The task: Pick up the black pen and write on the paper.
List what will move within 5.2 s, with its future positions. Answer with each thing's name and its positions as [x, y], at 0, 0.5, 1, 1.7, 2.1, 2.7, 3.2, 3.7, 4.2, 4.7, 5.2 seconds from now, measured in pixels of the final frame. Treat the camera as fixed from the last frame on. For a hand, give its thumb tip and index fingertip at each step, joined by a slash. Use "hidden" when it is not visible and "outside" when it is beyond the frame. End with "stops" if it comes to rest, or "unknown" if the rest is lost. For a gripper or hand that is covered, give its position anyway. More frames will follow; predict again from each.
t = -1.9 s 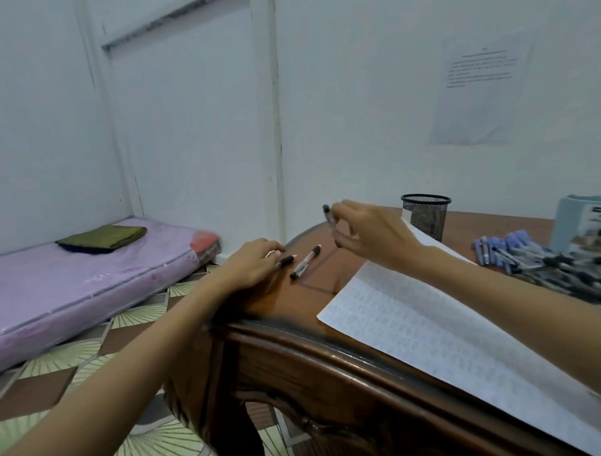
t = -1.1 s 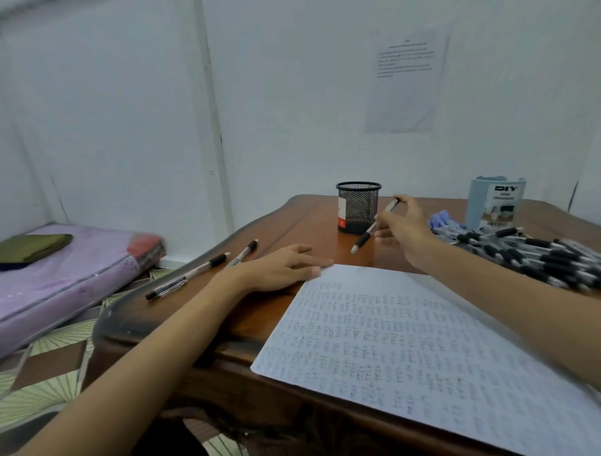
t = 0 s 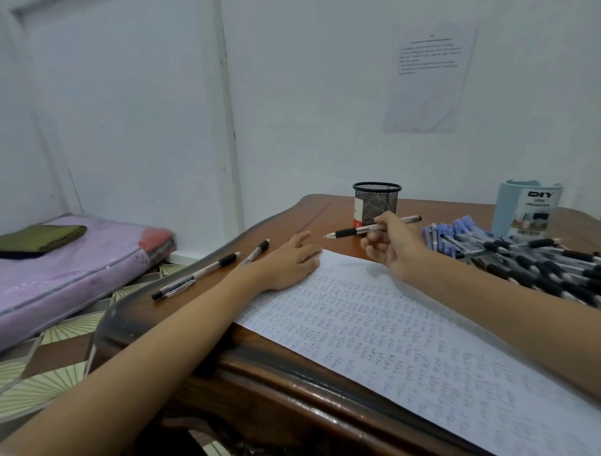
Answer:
black-grip pen: [373, 228] [363, 230] [382, 233] [380, 234] [382, 233] [383, 232] [392, 227] [379, 243] [384, 238] hidden hidden
left hand: [319, 258]/[324, 248] [318, 258]/[323, 248] [317, 259]/[322, 247] [317, 260]/[322, 247] [318, 260]/[322, 247] [318, 260]/[322, 247] [317, 259]/[322, 247] [317, 260]/[323, 248] [318, 259]/[324, 246] [319, 260]/[334, 241] [274, 226]/[290, 227]
right hand: [374, 222]/[369, 228] [345, 227]/[342, 230] [351, 248]/[366, 249] [351, 249]/[368, 248] [352, 249]/[369, 247] [353, 246]/[368, 247] [353, 227]/[368, 239] [368, 215]/[360, 239] [365, 220]/[367, 237] [498, 224]/[508, 225] [321, 258]/[310, 244]

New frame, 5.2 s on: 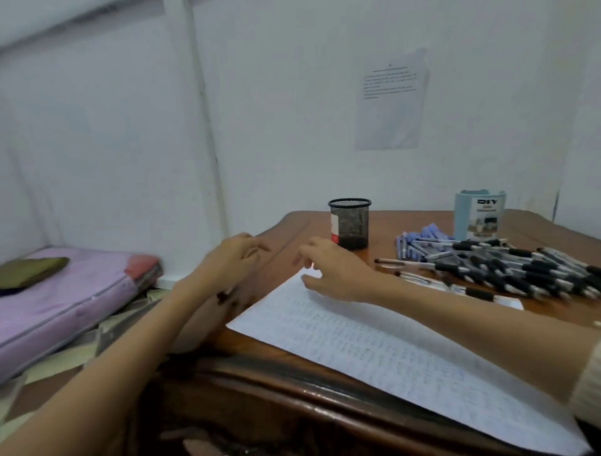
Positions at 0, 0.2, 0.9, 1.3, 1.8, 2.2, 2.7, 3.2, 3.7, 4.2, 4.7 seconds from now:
black-grip pen: [241, 272] [241, 272] [332, 230] [363, 240] [367, 226] [358, 238] [365, 260] [385, 242] [377, 249] [358, 244] [357, 244]
black-grip pen: [187, 296] [187, 296] [230, 279] [288, 264] [301, 270] [309, 262] stops
left hand: [257, 246]/[271, 245] [203, 262]/[217, 254] [230, 280]/[238, 273] [286, 266]/[293, 268] [314, 279]/[321, 267] [314, 270]/[321, 258] stops
right hand: [300, 271]/[290, 260] [261, 266]/[232, 249] [324, 227]/[331, 223] [359, 229]/[356, 229] [355, 213]/[354, 222] [354, 229]/[356, 220] [359, 248]/[360, 225] [380, 234]/[382, 240] [339, 253]/[342, 256] [324, 259]/[344, 268] [329, 263]/[345, 269]

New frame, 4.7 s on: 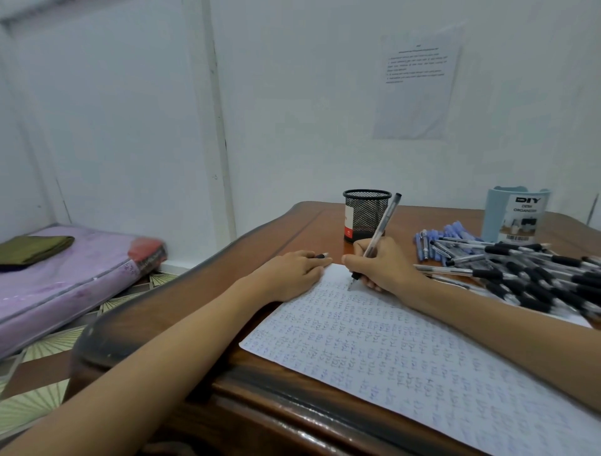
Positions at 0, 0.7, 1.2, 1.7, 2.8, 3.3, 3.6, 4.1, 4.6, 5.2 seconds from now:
black-grip pen: [376, 240] [379, 238] [380, 235] [390, 249] hidden hidden hidden hidden hidden hidden
black-grip pen: [318, 256] [318, 256] [316, 256] [317, 256] [317, 255] [294, 276] [294, 276] [325, 228] [393, 234] [416, 240]
left hand: [324, 265]/[336, 255] [324, 266]/[336, 256] [325, 266]/[335, 256] [324, 267]/[335, 256] [325, 266]/[337, 255] [282, 221]/[289, 216] [278, 245]/[283, 243] [272, 254]/[277, 251] [334, 276]/[341, 262] [333, 274]/[341, 262]
right hand: [342, 259]/[361, 267] [349, 257]/[363, 263] [345, 250]/[361, 261] [371, 219]/[367, 233] [451, 229]/[470, 229] [334, 262]/[298, 234] [313, 269]/[282, 251] [332, 234]/[324, 223] [387, 222]/[392, 187] [377, 237]/[388, 238]

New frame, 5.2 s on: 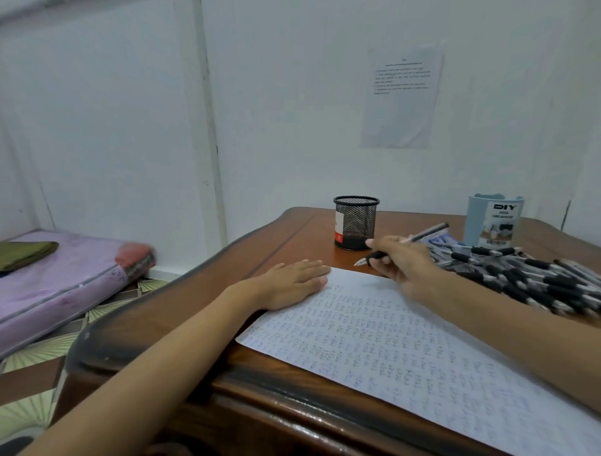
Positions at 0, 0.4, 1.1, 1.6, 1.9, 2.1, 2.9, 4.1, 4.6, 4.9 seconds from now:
black-grip pen: [402, 244] [389, 244] [378, 246] [381, 246] [380, 245] [381, 243] [400, 242] [385, 263] hidden hidden
left hand: [325, 278]/[332, 266] [324, 279]/[331, 265] [324, 280]/[332, 264] [324, 280]/[331, 265] [324, 280]/[332, 265] [325, 280]/[332, 265] [325, 280]/[332, 265] [325, 279]/[332, 265] [329, 279]/[334, 269] [358, 278]/[370, 266]
right hand: [366, 241]/[376, 242] [335, 251]/[354, 271] [334, 262]/[350, 279] [337, 261]/[355, 278] [340, 260]/[355, 277] [342, 263]/[356, 278] [370, 230]/[371, 242] [364, 244]/[355, 256] [491, 238]/[492, 240] [503, 241]/[504, 240]

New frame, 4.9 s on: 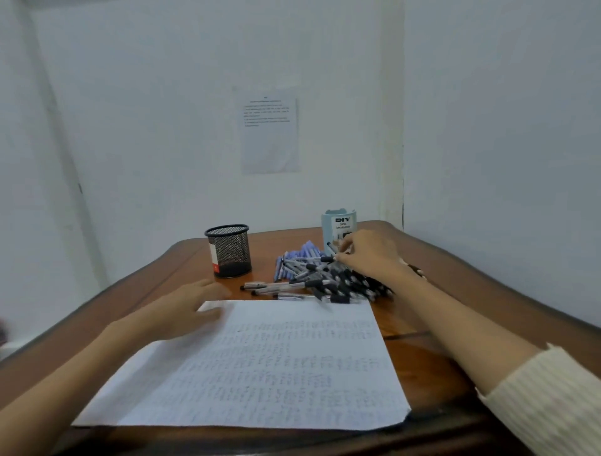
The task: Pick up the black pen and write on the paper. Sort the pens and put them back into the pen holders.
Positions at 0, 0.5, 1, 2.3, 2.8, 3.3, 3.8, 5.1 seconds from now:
black mesh pen holder: [229, 250] [229, 250] [230, 252] [176, 279] [147, 305] [144, 306] [104, 312] [81, 311]
light blue DIY pen holder: [339, 229] [339, 229] [340, 231] [302, 259] [295, 290] [299, 289] [294, 288] [301, 282]
left hand: [224, 306]/[237, 291] [233, 252]/[202, 227] [241, 252]/[200, 241] [176, 279]/[159, 264] [142, 308]/[120, 288] [151, 320]/[119, 286] [108, 328]/[77, 294] [106, 284]/[81, 242]
right hand: [336, 250]/[340, 247] [334, 224]/[356, 203] [321, 235]/[355, 212] [284, 262]/[314, 220] [278, 305]/[298, 257] [278, 316]/[290, 268] [273, 319]/[282, 269] [280, 313]/[286, 270]

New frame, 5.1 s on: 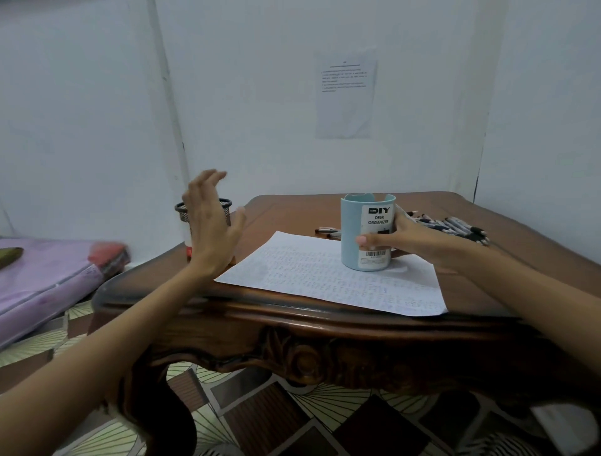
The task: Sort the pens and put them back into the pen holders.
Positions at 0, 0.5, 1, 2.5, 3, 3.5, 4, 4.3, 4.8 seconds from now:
light blue DIY pen holder: [367, 232] [414, 241] stops
bunch of blue pens: [356, 215] [356, 215] [356, 215] [334, 216] [350, 210] [356, 210] [353, 181] [359, 166] [367, 201]
left hand: [237, 205]/[223, 174] [298, 191]/[303, 183] [343, 179]/[346, 179] [310, 212]/[310, 209] stops
right hand: [355, 241]/[361, 213] [403, 167]/[391, 175] [373, 186]/[387, 183] [318, 211]/[337, 204] [337, 216]/[345, 213] [344, 213]/[352, 208] [347, 181]/[348, 178] [354, 156]/[356, 152] [349, 217]/[359, 212]

